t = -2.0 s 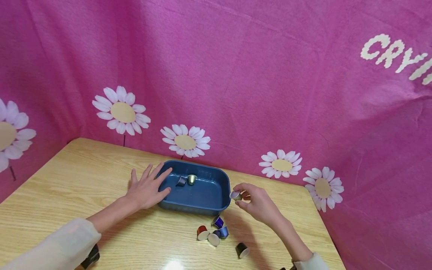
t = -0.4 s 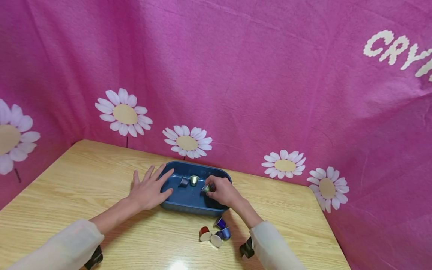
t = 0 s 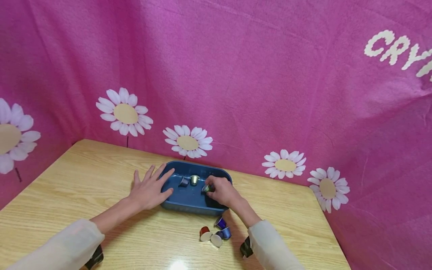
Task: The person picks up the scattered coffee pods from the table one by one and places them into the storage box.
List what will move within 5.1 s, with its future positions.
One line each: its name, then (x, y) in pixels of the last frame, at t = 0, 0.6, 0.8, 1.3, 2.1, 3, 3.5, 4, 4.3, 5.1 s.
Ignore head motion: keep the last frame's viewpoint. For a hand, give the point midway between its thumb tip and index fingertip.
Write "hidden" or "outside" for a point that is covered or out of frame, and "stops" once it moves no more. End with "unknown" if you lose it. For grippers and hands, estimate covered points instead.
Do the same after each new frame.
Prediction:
black coffee pod: (247, 250) (247, 250) (247, 250) (247, 250) (247, 250) (247, 250) (247, 251) (248, 253) (248, 253) (248, 230)
right hand: (209, 187) (209, 188) (209, 189) (209, 188) (223, 188) (241, 235) (243, 245) (246, 248) (247, 249) (246, 227)

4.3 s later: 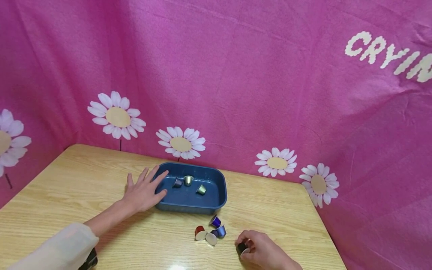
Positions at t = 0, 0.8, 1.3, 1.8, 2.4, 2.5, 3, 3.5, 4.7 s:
black coffee pod: (242, 249) (241, 226) (238, 210) (227, 198) (208, 181) (203, 179) (183, 179) (174, 189) (171, 194)
right hand: (241, 246) (240, 224) (237, 209) (227, 195) (208, 180) (203, 178) (184, 179) (176, 187) (175, 190)

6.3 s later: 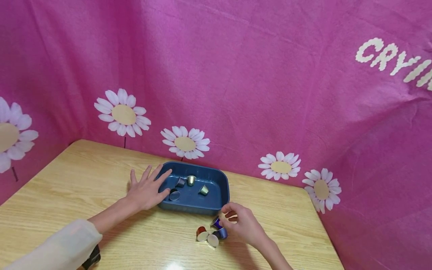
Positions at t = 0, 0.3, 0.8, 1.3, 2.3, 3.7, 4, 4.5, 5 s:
light blue coffee pod: (222, 233) (222, 233) (223, 233) (228, 236) (227, 206) (196, 190) (193, 191) (191, 193) (191, 195)
right hand: (223, 214) (221, 223) (223, 228) (227, 233) (225, 205) (195, 189) (192, 190) (191, 192) (191, 193)

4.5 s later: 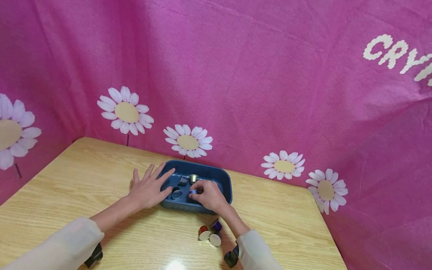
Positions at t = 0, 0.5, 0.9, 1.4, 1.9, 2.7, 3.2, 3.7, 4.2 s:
right hand: (193, 191) (194, 192) (196, 194) (196, 195) (196, 192) (213, 193) (215, 195) (223, 202) (218, 219)

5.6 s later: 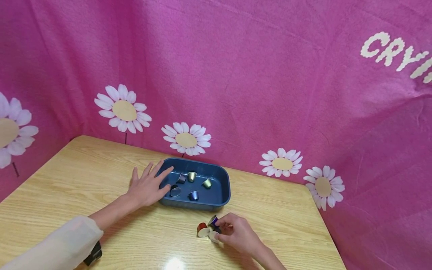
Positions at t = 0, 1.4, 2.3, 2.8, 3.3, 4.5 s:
gray coffee pod with white lid: (214, 235) (219, 196) (204, 192) stops
right hand: (217, 227) (221, 191) (206, 186) (205, 188) (205, 189) (208, 187)

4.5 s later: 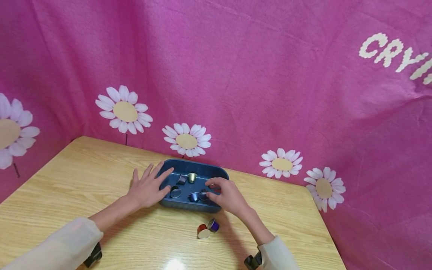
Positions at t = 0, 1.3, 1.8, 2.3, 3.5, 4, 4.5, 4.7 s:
purple coffee pod: (213, 226) (214, 225) (212, 225) (211, 227) (215, 202) (206, 187) (200, 181) (198, 180)
right hand: (209, 187) (217, 223) (215, 224) (215, 223) (219, 201) (210, 186) (203, 179) (201, 179)

